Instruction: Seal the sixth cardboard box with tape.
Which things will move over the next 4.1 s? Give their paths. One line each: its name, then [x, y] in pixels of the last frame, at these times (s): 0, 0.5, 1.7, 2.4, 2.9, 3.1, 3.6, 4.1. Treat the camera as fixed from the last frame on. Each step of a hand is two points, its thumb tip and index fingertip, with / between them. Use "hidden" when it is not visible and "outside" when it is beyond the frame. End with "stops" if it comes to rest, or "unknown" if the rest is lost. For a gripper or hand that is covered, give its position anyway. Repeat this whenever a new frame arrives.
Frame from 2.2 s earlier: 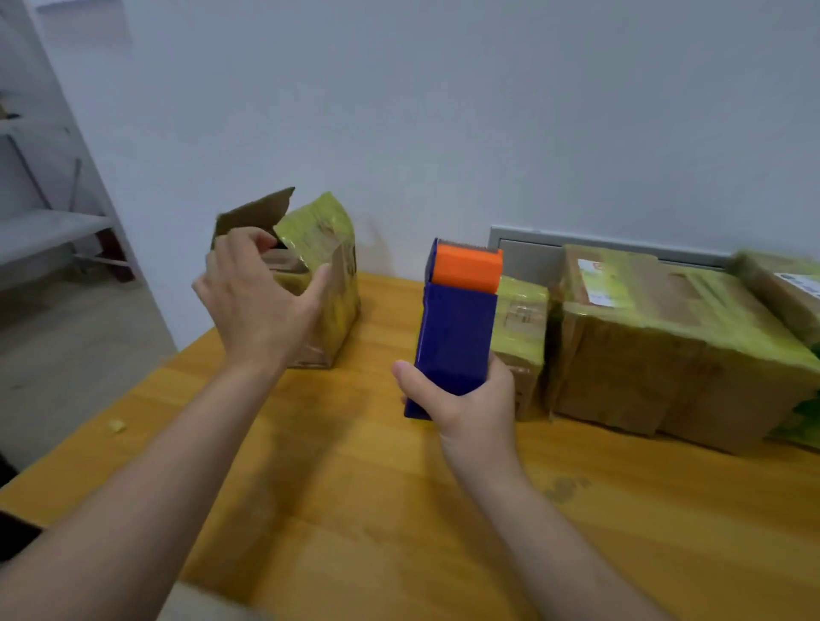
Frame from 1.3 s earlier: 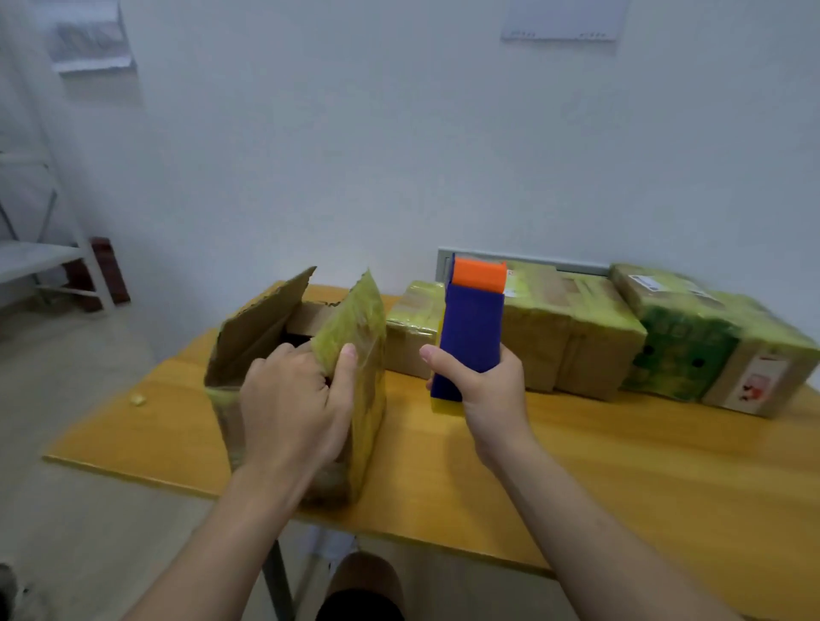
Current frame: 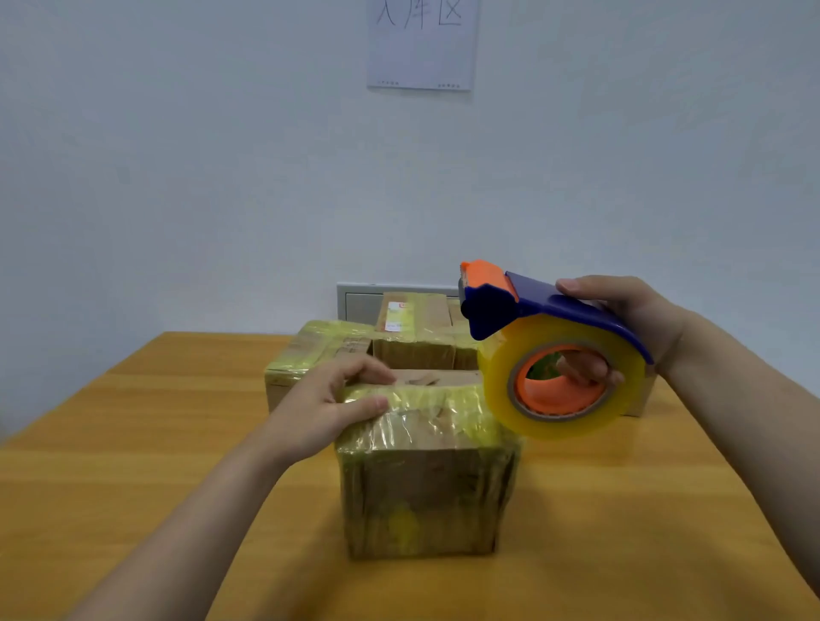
blue and orange tape dispenser: [553, 352] [491, 355] [500, 353] [476, 355] [463, 357] stops
left hand: [389, 395]/[395, 381] [380, 368]/[389, 355] [380, 371]/[388, 371] [359, 387]/[356, 379] [364, 389]/[349, 383] [360, 390]/[351, 380] [352, 386]/[359, 383] [446, 467]/[391, 382]
right hand: [548, 290]/[523, 346] [483, 311]/[475, 353] [487, 319]/[485, 356] [452, 329]/[456, 344] [469, 316]/[470, 345] [478, 318]/[459, 344] [487, 314]/[463, 347] [474, 300]/[463, 342]

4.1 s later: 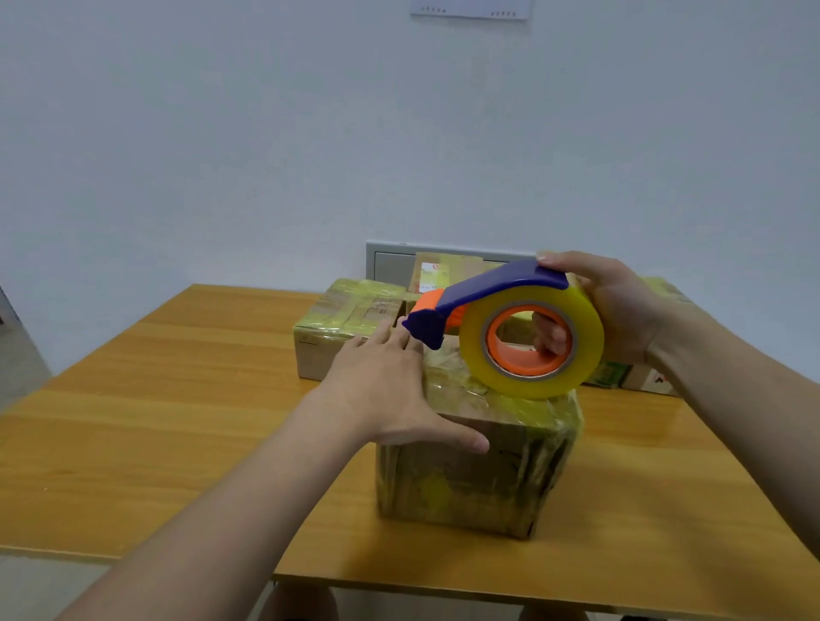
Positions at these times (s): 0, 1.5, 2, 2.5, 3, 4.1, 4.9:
cardboard box with yellow tape: [471, 438] [478, 438] [494, 437] [493, 435] [471, 430] [428, 420] [431, 428]
blue and orange tape dispenser: [519, 325] [634, 345] [652, 361] [703, 392] [662, 403] [627, 356] [622, 428]
left hand: [491, 441]/[428, 346] [537, 417]/[432, 340] [601, 426]/[518, 339] [597, 410]/[513, 332] [492, 351]/[457, 310] [503, 344]/[516, 330] [532, 358]/[520, 338]
right hand: [533, 260]/[517, 307] [671, 286]/[642, 299] [688, 313]/[651, 317] [736, 343]/[703, 355] [688, 355]/[656, 369] [565, 285]/[590, 324] [535, 389]/[587, 385]

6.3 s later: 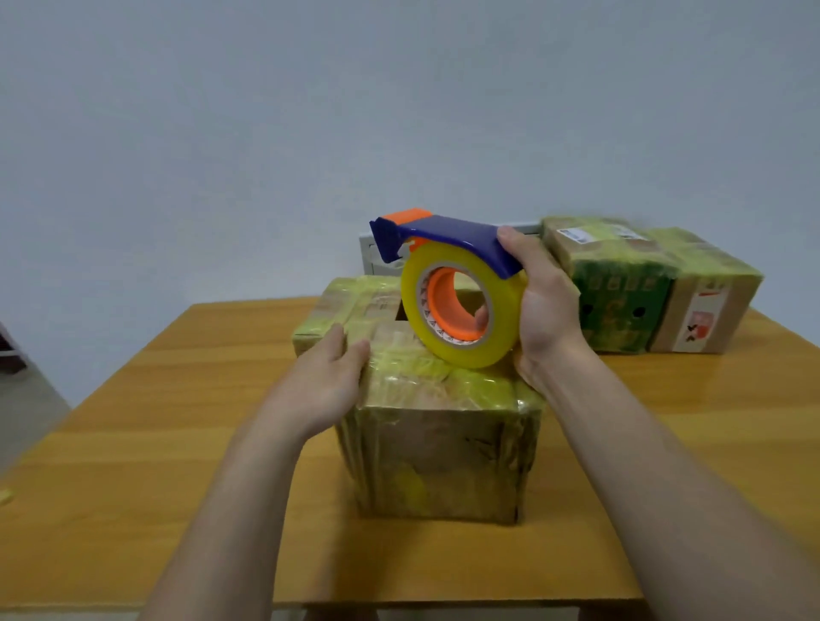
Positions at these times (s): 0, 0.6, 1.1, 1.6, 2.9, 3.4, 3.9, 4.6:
cardboard box with yellow tape: [438, 420] [433, 420] [432, 418] [429, 423] [468, 427] stops
blue and orange tape dispenser: [455, 288] [462, 285] [460, 287] [568, 241] [629, 311] [606, 342] [619, 368] [640, 371]
left hand: [362, 334]/[364, 340] [369, 325]/[358, 364] [364, 326]/[352, 364] [588, 377]/[497, 332] [469, 298]/[491, 311] [450, 342]/[453, 354] [428, 345]/[434, 359] [420, 364]/[418, 378]
right hand: [498, 228]/[476, 260] [504, 230]/[483, 259] [503, 234]/[479, 261] [643, 210]/[593, 218] [698, 223]/[621, 266] [654, 258]/[593, 315] [657, 262]/[612, 357] [678, 280]/[635, 367]

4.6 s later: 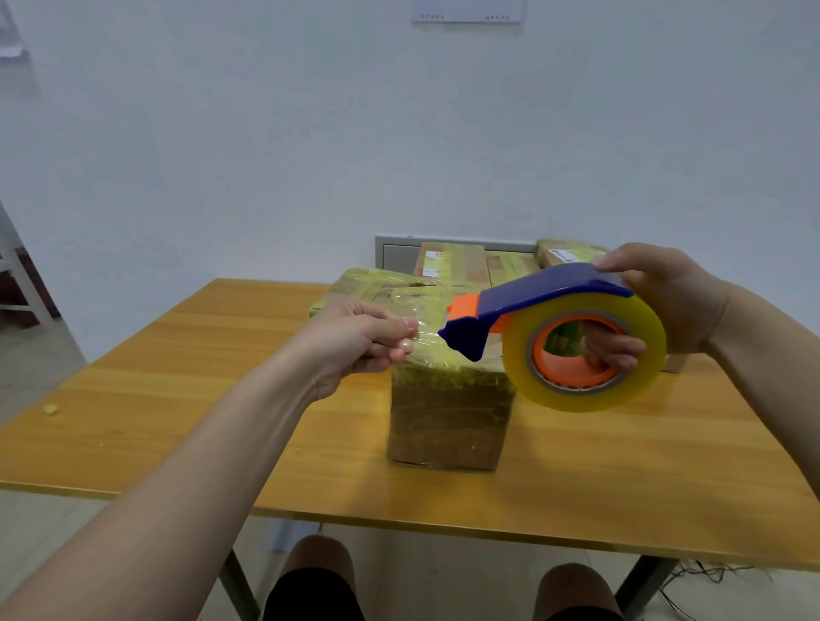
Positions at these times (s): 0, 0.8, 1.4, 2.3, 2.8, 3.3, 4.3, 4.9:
cardboard box with yellow tape: [448, 382] [448, 382] [454, 379] [456, 382] [453, 382] [450, 370] stops
blue and orange tape dispenser: [570, 334] [598, 355] [582, 351] [653, 352] [604, 376] [610, 307] [472, 264] [472, 265]
left hand: [418, 327]/[415, 337] [412, 345]/[399, 354] [411, 318]/[425, 279] [551, 332]/[506, 338] [541, 356]/[509, 342] [553, 383]/[507, 342] [393, 337]/[422, 345] [400, 352]/[418, 340]
right hand: [597, 271]/[570, 334] [617, 315]/[581, 354] [577, 313]/[561, 341] [642, 320]/[619, 346] [535, 375]/[573, 371] [559, 284]/[598, 306] [453, 256]/[456, 266] [461, 259]/[459, 283]

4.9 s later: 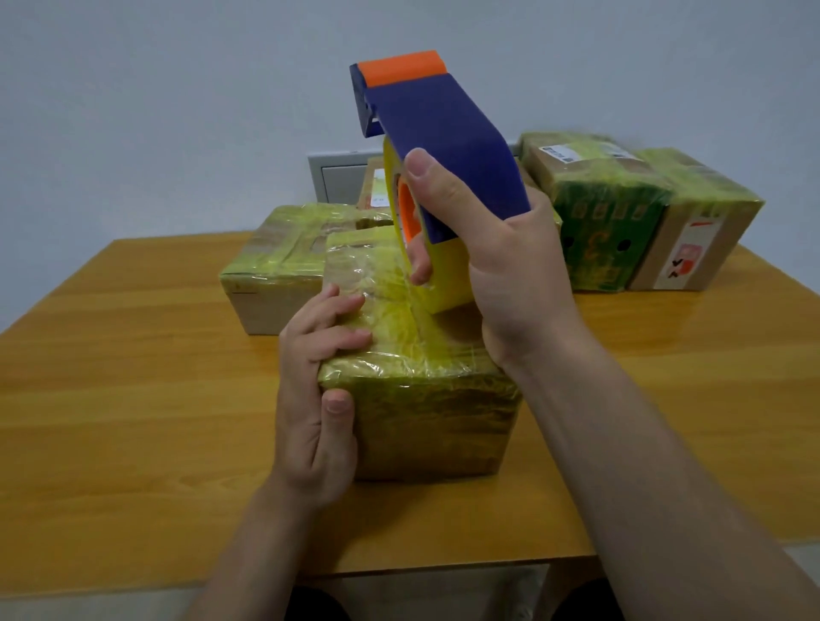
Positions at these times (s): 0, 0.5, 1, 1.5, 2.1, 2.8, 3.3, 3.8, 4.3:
cardboard box with yellow tape: [416, 359] [421, 360] [422, 361] [432, 364] [425, 364] [419, 374] [403, 390] [363, 421] [356, 396]
blue and orange tape dispenser: [436, 182] [457, 179] [454, 180] [459, 178] [492, 175] [471, 179] [604, 133] [602, 149] [603, 189]
left hand: [330, 355]/[364, 320] [387, 356]/[389, 322] [447, 376]/[430, 350] [499, 374]/[484, 355] [504, 372]/[482, 370] [478, 386]/[436, 355] [499, 429]/[493, 364] [250, 383]/[298, 352] [499, 435]/[440, 421]
right hand: [414, 172]/[417, 219] [434, 166]/[430, 198] [432, 166]/[429, 205] [434, 168]/[434, 203] [503, 137]/[455, 174] [461, 143]/[439, 184] [601, 75]/[566, 127] [598, 75]/[556, 135] [727, 22]/[561, 140]

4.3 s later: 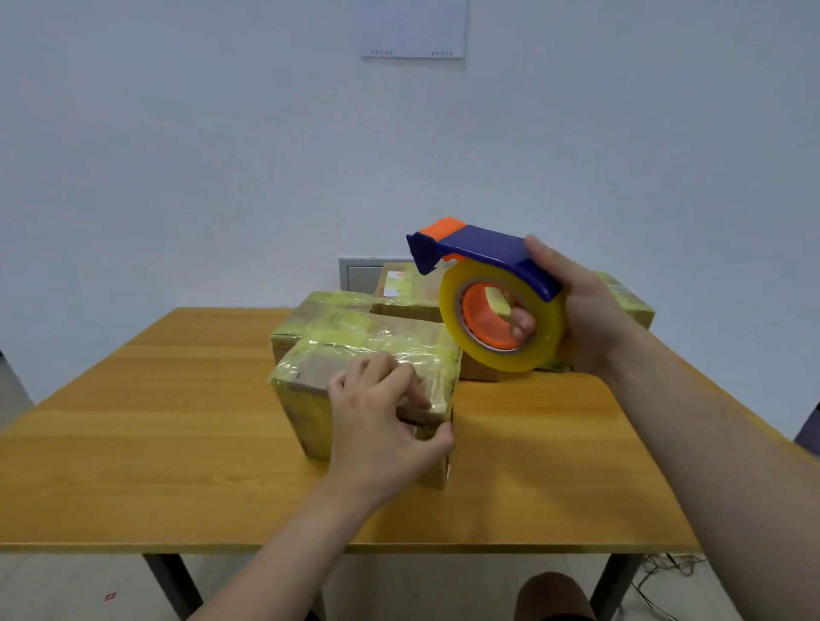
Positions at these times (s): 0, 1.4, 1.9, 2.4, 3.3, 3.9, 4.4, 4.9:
cardboard box with yellow tape: [372, 391] [420, 405] stops
blue and orange tape dispenser: [495, 294] [506, 307] [498, 321] [489, 321] [487, 321] [474, 315] [476, 305] [473, 304]
left hand: [450, 426]/[416, 411] [410, 270]/[450, 286] [401, 289]/[450, 305] [393, 280]/[415, 298] [384, 288]/[432, 304] [434, 303]/[426, 282] [428, 297]/[420, 280] [423, 303]/[420, 286]
right hand: [523, 241]/[480, 271] [531, 247]/[506, 300] [514, 265]/[476, 305] [503, 271]/[486, 318] [508, 262]/[473, 298] [507, 259]/[468, 294] [506, 248]/[470, 292] [517, 250]/[456, 269]

